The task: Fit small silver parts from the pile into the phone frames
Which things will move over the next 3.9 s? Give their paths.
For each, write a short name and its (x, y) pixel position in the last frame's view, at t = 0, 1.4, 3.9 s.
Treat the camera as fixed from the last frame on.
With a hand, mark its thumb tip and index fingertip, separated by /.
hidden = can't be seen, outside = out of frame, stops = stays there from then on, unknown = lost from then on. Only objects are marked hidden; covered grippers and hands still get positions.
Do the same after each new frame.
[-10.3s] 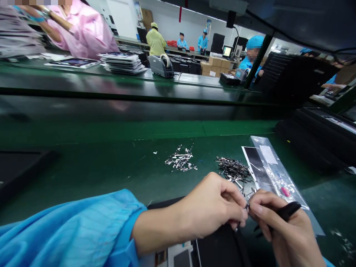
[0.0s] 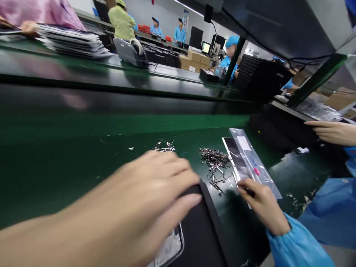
black tweezers: (249, 191) (250, 183) (223, 217)
small silver part: hidden (231, 173) (179, 206)
left hand: (202, 188)/(197, 190) (230, 179)/(227, 183) (173, 214)/(176, 226)
right hand: (240, 187)/(237, 189) (237, 178)/(233, 182) (182, 215)/(183, 217)

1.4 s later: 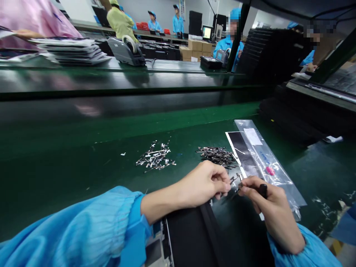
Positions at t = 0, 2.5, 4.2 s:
small silver part: (234, 180) (138, 255) hidden
left hand: (232, 188)/(229, 193) outside (122, 225)/(116, 252)
right hand: (242, 184)/(239, 189) outside/(149, 265) unknown

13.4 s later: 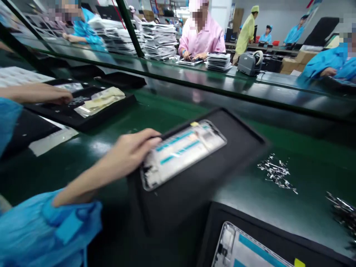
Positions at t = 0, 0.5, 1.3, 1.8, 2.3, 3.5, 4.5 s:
black tray: (195, 167) (158, 125) hidden hidden hidden hidden hidden

